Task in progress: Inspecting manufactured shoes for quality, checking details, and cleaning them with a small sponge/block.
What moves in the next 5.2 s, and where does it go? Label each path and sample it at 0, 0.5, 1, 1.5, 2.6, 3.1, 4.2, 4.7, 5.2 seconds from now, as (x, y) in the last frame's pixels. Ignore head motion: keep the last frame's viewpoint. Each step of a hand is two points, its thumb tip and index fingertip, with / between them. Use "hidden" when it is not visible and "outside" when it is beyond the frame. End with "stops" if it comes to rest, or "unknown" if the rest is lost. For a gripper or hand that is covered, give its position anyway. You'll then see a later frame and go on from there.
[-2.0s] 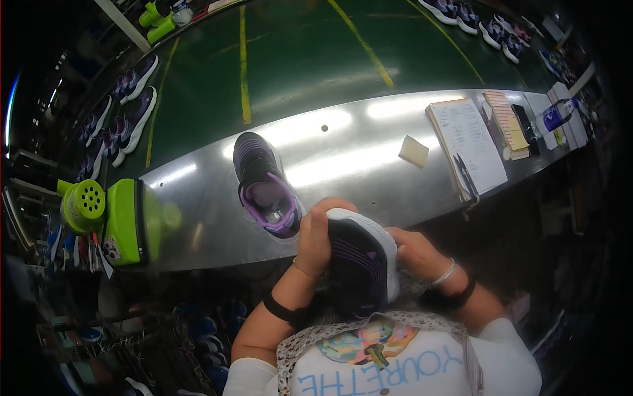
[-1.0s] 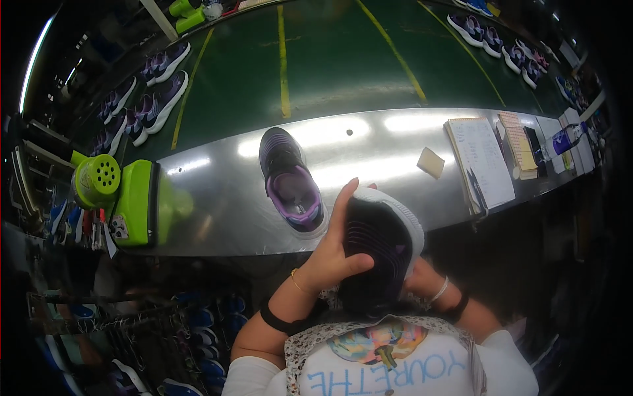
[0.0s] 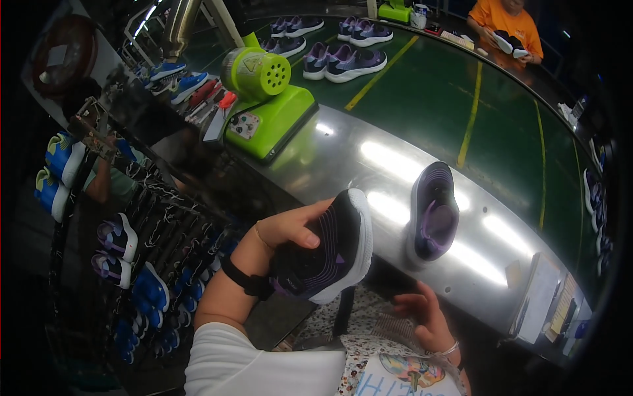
black and purple sneaker: (324, 249) (226, 132) (203, 112) (340, 237) (404, 307) (401, 307) (395, 306) stops
small beige sponge block: (514, 273) (514, 273) (514, 273) (514, 273) (451, 276) (452, 284) (438, 274) (441, 297) (435, 282)
left hand: (314, 244)/(352, 198) (204, 107)/(221, 108) (182, 88)/(194, 91) (331, 221)/(348, 198) (415, 300)/(413, 300) (411, 298)/(410, 298) stops
right hand: (417, 330)/(419, 281) (421, 324)/(426, 282) (423, 319)/(425, 276) (423, 315)/(427, 285) (446, 277)/(455, 269) (448, 280)/(459, 271) (439, 275)/(451, 261) (441, 289)/(453, 275) (439, 280)/(451, 267)

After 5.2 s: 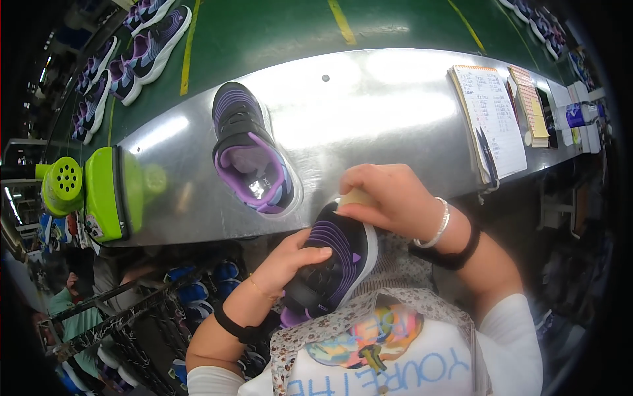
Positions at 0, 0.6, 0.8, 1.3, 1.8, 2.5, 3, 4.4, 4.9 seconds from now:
black and purple sneaker: (332, 263) (334, 269) (335, 277) (327, 274) (310, 270) (315, 282) (306, 271) (306, 283) (351, 203)
small beige sponge block: (356, 200) (435, 146) stops
left hand: (330, 250)/(338, 236) (333, 260)/(341, 241) (336, 280)/(335, 250) (334, 287)/(309, 246) (322, 289)/(281, 249) (318, 295)/(301, 250) (316, 293)/(284, 253) (292, 284)/(309, 242) (252, 237)/(207, 207)
right hand: (349, 210)/(350, 186) (390, 204)/(389, 189) (379, 242)/(380, 234) (377, 251)/(374, 242) (365, 260)/(362, 252) (360, 257)/(362, 253) (355, 260)/(353, 253) (404, 175)/(399, 173) (398, 257)/(368, 192)

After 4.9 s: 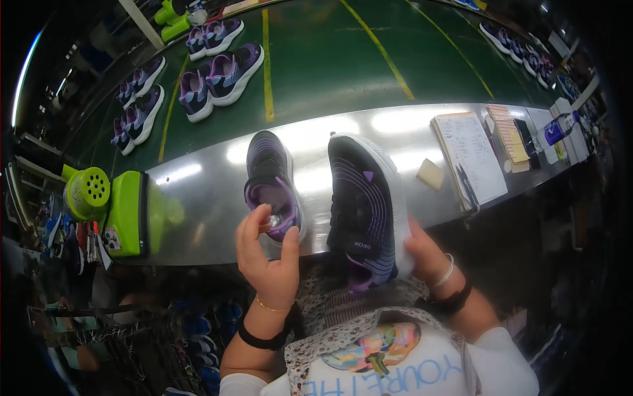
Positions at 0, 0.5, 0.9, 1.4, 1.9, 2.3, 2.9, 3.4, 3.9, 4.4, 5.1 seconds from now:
black and purple sneaker: (367, 210) (376, 201) (370, 204) (379, 194) (355, 196) (353, 198) (370, 200) (381, 252) (323, 207) (332, 195) (320, 204)
black and purple sneaker: (273, 185) (300, 193) (301, 204) (301, 200) (303, 196) (303, 195) (236, 204) stops
left hand: (298, 231)/(265, 206) (311, 261)/(317, 254) (269, 213)/(264, 198) (264, 196)/(287, 183) (273, 199)/(297, 189) (269, 201)/(294, 191) (293, 220)/(278, 175) (355, 282)/(356, 212) (312, 237)/(302, 187) (331, 226)/(300, 169) (313, 236)/(291, 174)
right hand: (405, 240)/(377, 206) (402, 209)/(394, 184) (392, 213)/(387, 189) (407, 187)/(382, 179) (380, 195)/(350, 191) (378, 197)/(347, 192) (399, 209)/(354, 203) (470, 187)/(470, 200) (507, 141)/(508, 136) (507, 138)/(508, 135) (509, 135)/(510, 136)

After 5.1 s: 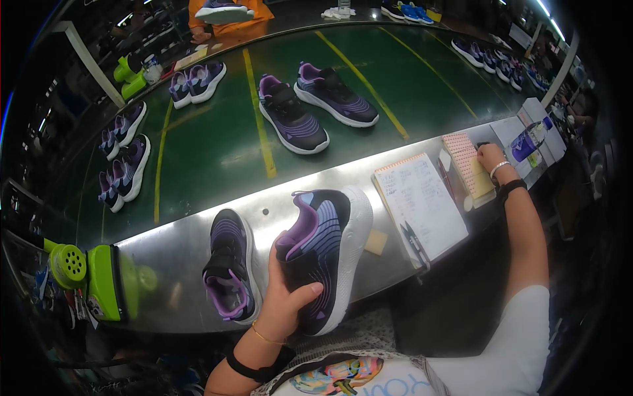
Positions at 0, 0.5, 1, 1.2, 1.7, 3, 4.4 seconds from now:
black and purple sneaker: (321, 257) (320, 283) (312, 308) (306, 312) (312, 312) (258, 331) (226, 301)
left hand: (321, 287)/(289, 233) (314, 307)/(299, 251) (310, 326)/(298, 266) (304, 330)/(291, 269) (306, 336)/(298, 275) (261, 344)/(263, 293) (190, 329)/(182, 333)
right hand: (478, 155)/(479, 156) (464, 147)/(463, 145) (396, 286)/(382, 281) (385, 289)/(371, 283) (401, 244)/(379, 242) (349, 310)/(331, 308) (279, 324)/(266, 275)

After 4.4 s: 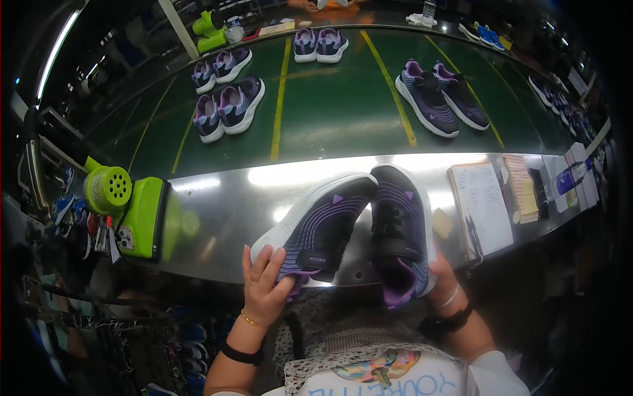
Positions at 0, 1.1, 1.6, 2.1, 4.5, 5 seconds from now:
black and purple sneaker: (401, 233) (326, 200) (326, 200) (326, 200) hidden hidden
black and purple sneaker: (316, 228) (291, 227) (286, 238) (278, 224) hidden hidden
black and purple sneaker: (462, 97) (462, 97) (456, 96) (450, 91) (261, 226) (246, 248)
black and purple sneaker: (427, 100) (427, 100) (429, 105) (412, 103) (329, 192) (329, 192)
left hand: (296, 277)/(290, 280) (298, 273)/(272, 250) (291, 286)/(264, 255) (272, 285)/(250, 245) unknown
right hand: (430, 264)/(404, 225) (358, 223)/(365, 205) (422, 98)/(430, 77) (414, 106)/(411, 89) (308, 265)/(297, 238) (283, 274)/(277, 257)

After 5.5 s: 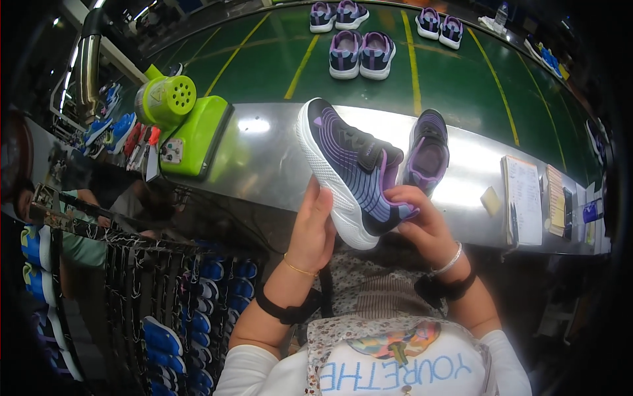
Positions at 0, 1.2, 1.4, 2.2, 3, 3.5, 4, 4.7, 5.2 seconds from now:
black and purple sneaker: (354, 173) (353, 183) (352, 185) (352, 184) (370, 167) (370, 158) (427, 163) (462, 217) (474, 219)
left hand: (322, 184)/(335, 165) (311, 182)/(347, 174) (307, 183)/(347, 174) (321, 181)/(358, 172) (336, 181)/(367, 175) (306, 173)/(335, 163) (493, 30)/(503, 47) (414, 170)/(434, 191) (407, 158)/(422, 195)
right hand: (397, 229)/(393, 200) (400, 241)/(391, 200) (402, 242)/(390, 200) (539, 180)/(524, 184) (565, 207)/(561, 215) (559, 206)/(561, 204) (553, 195)/(555, 194) (565, 206)/(566, 206) (562, 199)/(563, 201)

